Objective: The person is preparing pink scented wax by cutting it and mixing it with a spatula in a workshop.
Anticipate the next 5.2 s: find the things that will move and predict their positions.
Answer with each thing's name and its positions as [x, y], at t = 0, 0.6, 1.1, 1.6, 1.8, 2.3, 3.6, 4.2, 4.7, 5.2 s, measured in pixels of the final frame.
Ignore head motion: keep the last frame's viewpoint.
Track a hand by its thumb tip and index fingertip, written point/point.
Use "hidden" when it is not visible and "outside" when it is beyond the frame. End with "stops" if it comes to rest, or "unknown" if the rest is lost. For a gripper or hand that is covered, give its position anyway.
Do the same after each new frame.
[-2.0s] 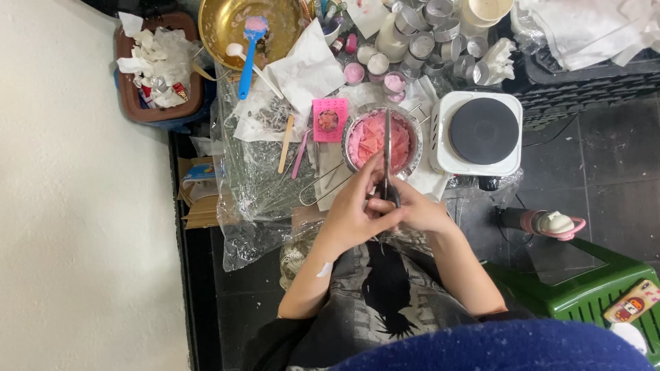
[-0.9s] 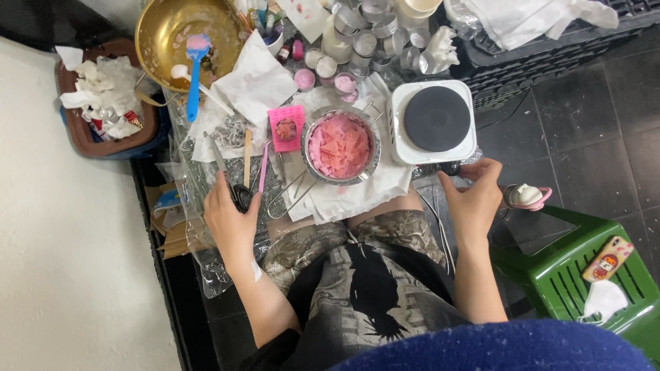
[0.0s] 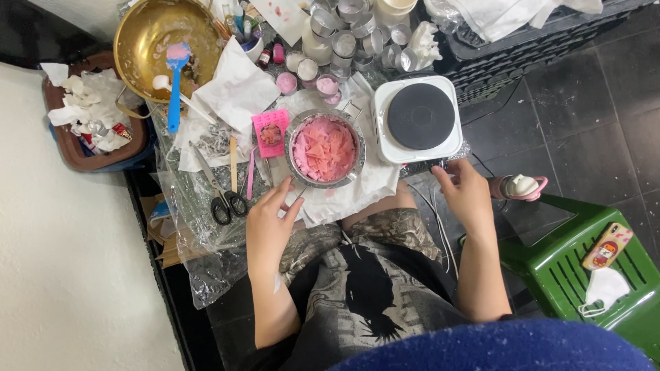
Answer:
left hand: [302, 200]/[289, 175] [301, 198]/[288, 175] [298, 196]/[286, 174] [299, 197]/[287, 174] [300, 197]/[287, 174] [299, 197]/[284, 173] [394, 179]/[398, 72] [394, 177]/[387, 76] [346, 152]/[340, 141] [306, 170]/[297, 164]
right hand: [435, 169]/[448, 167] [427, 166]/[446, 164] [437, 161]/[448, 169] [438, 164]/[442, 172] [453, 161]/[449, 177] [431, 171]/[439, 160] [473, 111]/[456, 112] [461, 109]/[452, 111] [467, 110]/[468, 106] [346, 156]/[347, 146]

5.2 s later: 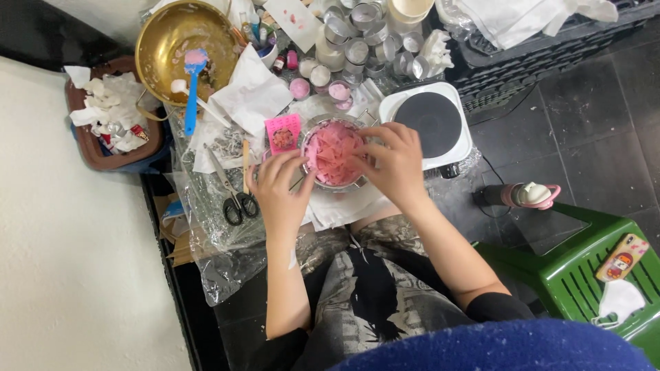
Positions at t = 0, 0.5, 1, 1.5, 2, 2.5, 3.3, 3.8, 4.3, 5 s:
left hand: [316, 171]/[307, 164] [320, 182]/[303, 159] [324, 176]/[305, 155] [317, 170]/[303, 149] [317, 170]/[304, 149] [314, 166]/[303, 149] [307, 176]/[298, 162] [308, 178]/[297, 167] [305, 185]/[299, 168] [314, 184]/[301, 171]
right hand: [356, 158]/[357, 148] [345, 152]/[339, 133] [340, 144]/[322, 123] [340, 144]/[318, 130] [334, 141]/[325, 126] [335, 142]/[319, 124] [330, 146]/[330, 131] [329, 184]/[318, 173] [331, 183]/[327, 168] [328, 179]/[330, 162]

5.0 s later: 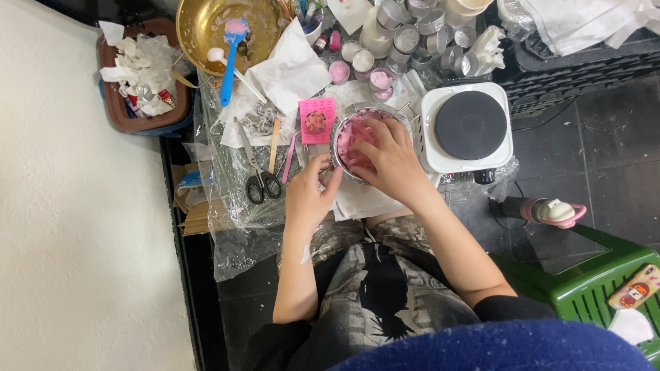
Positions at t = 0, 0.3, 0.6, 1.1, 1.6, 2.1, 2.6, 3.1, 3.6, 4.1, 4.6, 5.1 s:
small pink wax piece: hidden hidden hidden hidden hidden [389, 137] [371, 146] [369, 140] [367, 146] stops
left hand: [341, 171]/[329, 156] [348, 176]/[328, 160] [348, 177]/[329, 162] [348, 176]/[328, 161] [349, 177]/[329, 161] [349, 177]/[330, 160] [369, 153]/[363, 146] [358, 150]/[354, 143] [365, 151]/[362, 147] [359, 147]/[353, 149] [360, 148]/[357, 140] [362, 150]/[359, 144]
right hand: [356, 167]/[360, 150] [352, 164]/[357, 155] [357, 150]/[362, 138] [374, 153]/[375, 137] [374, 154]/[375, 142] [383, 143]/[386, 134] [377, 155]/[379, 146] [375, 150]/[377, 144] [373, 152]/[376, 147] [372, 152]/[374, 147] [372, 151]/[373, 136] [371, 153]/[374, 146]

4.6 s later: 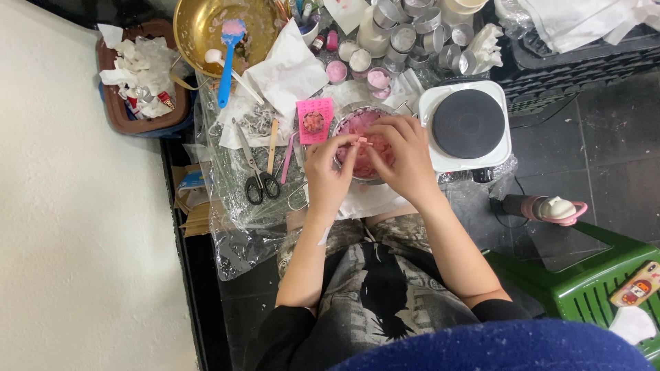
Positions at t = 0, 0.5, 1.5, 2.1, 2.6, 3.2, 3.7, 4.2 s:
blue silicone spatula: [228, 63] [228, 63] [228, 63] [228, 63] [228, 63] [228, 63] [229, 59] [301, 126]
left hand: [357, 146]/[354, 138] [359, 149]/[356, 142] [342, 150]/[333, 131] [343, 151]/[340, 134] [350, 150]/[341, 150] [248, 114]/[227, 102] [237, 100]/[224, 84] [286, 175]/[282, 152]
right hand: [369, 149]/[370, 135] [368, 151]/[371, 144] [389, 133]/[386, 114] [387, 132]/[385, 120] [382, 133]/[388, 119] [338, 141]/[333, 108] [310, 126]/[302, 98] [344, 99]/[350, 58]

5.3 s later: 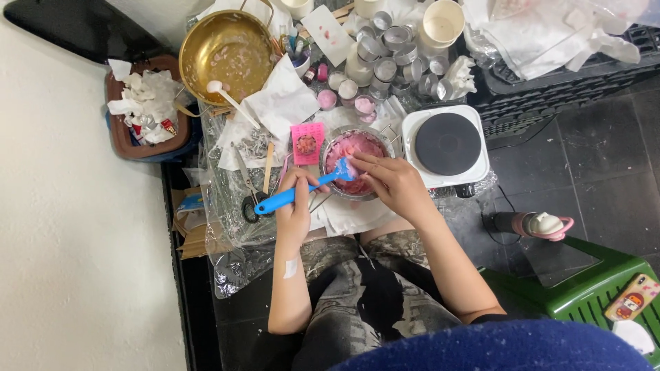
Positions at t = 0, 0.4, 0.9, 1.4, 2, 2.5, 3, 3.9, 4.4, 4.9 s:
blue silicone spatula: [309, 187] [317, 193] [313, 188] [307, 191] [305, 192] [309, 201] stops
left hand: [302, 176]/[315, 184] [316, 184]/[324, 192] [301, 178]/[315, 191] [291, 186]/[307, 197] [283, 189]/[303, 197] [301, 197]/[312, 202] [312, 197]/[319, 202] [304, 200]/[313, 204] [305, 203]/[314, 205] [308, 196]/[311, 196]
right hand: [365, 177]/[353, 159] [361, 182]/[357, 147] [362, 178]/[356, 140] [365, 161]/[356, 143] [387, 147]/[379, 146] [359, 164]/[359, 146] [363, 157]/[365, 148] [358, 161]/[355, 144] [361, 158]/[362, 148] [369, 159]/[362, 144]

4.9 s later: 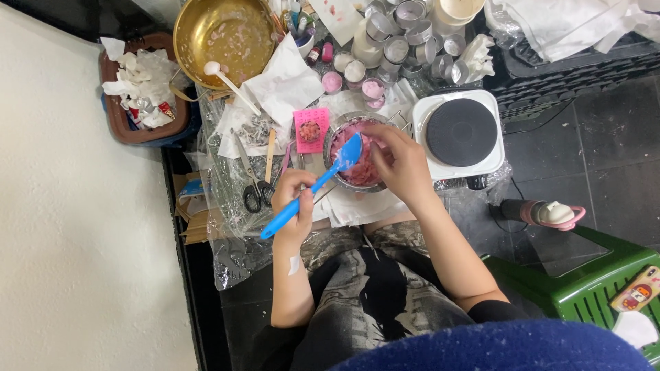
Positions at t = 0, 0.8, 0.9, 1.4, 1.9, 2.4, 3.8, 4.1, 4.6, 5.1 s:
blue silicone spatula: [313, 188] [309, 175] [310, 173] [313, 171] [309, 172] [297, 169] [311, 168] [309, 164] [302, 158] [304, 162]
left hand: [310, 186]/[313, 185] [285, 177]/[301, 171] [285, 176]/[306, 171] [291, 170]/[312, 164] [283, 173]/[302, 166] [262, 174]/[284, 169] [292, 162]/[309, 164] [289, 159]/[305, 160] [270, 157]/[284, 157] [270, 162]/[288, 162]
right hand: [374, 148]/[367, 132] [361, 154]/[366, 128] [361, 150]/[366, 127] [361, 150]/[364, 126] [376, 137]/[372, 129] [363, 157]/[363, 130] [356, 164]/[349, 149] [357, 159]/[353, 152] [367, 150]/[375, 126] [368, 154]/[368, 132]

